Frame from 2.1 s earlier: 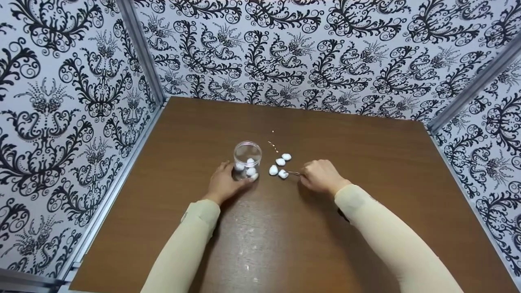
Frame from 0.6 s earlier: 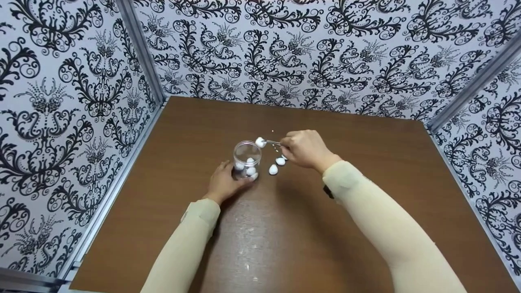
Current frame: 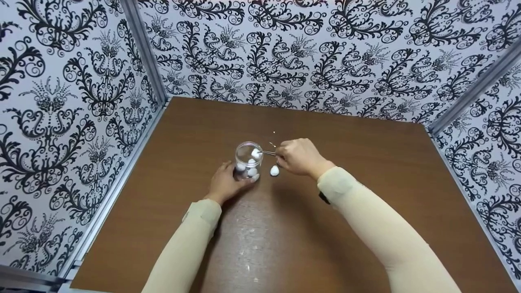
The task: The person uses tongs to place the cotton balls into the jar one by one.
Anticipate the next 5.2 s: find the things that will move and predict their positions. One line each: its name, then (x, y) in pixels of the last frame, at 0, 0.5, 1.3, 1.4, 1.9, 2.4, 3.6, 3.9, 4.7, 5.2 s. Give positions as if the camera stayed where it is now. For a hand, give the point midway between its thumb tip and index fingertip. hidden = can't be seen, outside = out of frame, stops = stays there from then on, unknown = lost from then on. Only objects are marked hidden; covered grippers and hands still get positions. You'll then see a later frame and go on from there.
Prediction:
metal tongs: (269, 153) (268, 153) (297, 168) (298, 170) (294, 172) (287, 170) stops
right hand: (281, 159) (280, 158) (307, 173) (308, 175) (305, 177) (299, 177) stops

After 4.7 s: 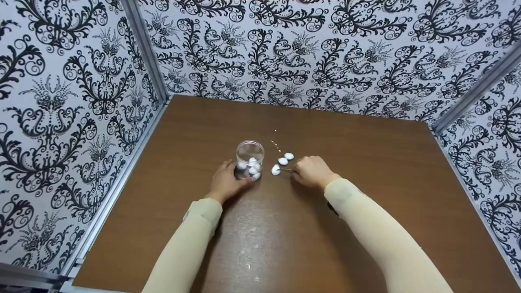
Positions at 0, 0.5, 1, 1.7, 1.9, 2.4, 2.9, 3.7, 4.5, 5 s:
metal tongs: (287, 171) (287, 170) (287, 170) (288, 169) (291, 168) (296, 161) (290, 149) (269, 150) (275, 150) (292, 152)
white cotton ball: (276, 170) (276, 170) (276, 170) (276, 169) (279, 168) (283, 162) (277, 148) (256, 151) (245, 175) (245, 175)
right hand: (299, 177) (300, 175) (299, 176) (300, 174) (301, 173) (306, 166) (301, 153) (281, 155) (287, 154) (303, 158)

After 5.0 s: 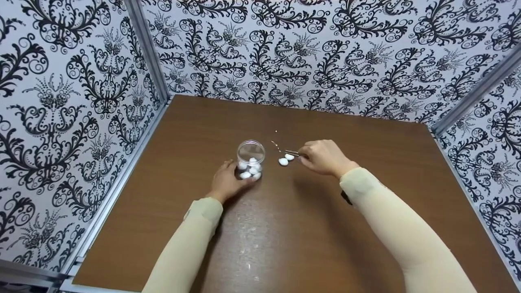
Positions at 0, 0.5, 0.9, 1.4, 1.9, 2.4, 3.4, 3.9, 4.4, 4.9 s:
metal tongs: (293, 152) (299, 157) (300, 159) (297, 162) (296, 162) (295, 165) (295, 164) (300, 160) (297, 157) (293, 150)
white cotton ball: (283, 162) (283, 162) (283, 162) (283, 162) (283, 162) (283, 162) (283, 161) (287, 158) (283, 155) (279, 148)
right hand: (303, 158) (310, 163) (312, 165) (310, 167) (308, 169) (307, 170) (307, 169) (312, 166) (309, 162) (305, 155)

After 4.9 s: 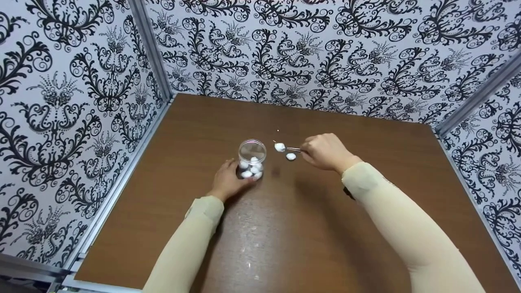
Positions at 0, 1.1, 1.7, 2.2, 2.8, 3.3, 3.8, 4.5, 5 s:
metal tongs: (294, 150) (273, 151) (279, 148) (297, 152) (304, 155) stops
right hand: (306, 155) (285, 156) (291, 153) (308, 157) (317, 160) stops

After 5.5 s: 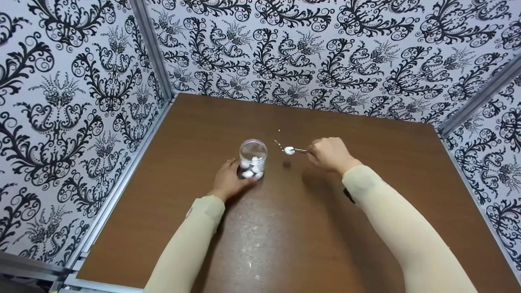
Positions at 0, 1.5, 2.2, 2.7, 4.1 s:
metal tongs: (301, 151) (272, 151) (280, 148) (302, 164) (299, 173)
white cotton ball: (289, 151) (258, 156) hidden hidden hidden
right hand: (313, 156) (283, 156) (291, 153) (312, 170) (308, 184)

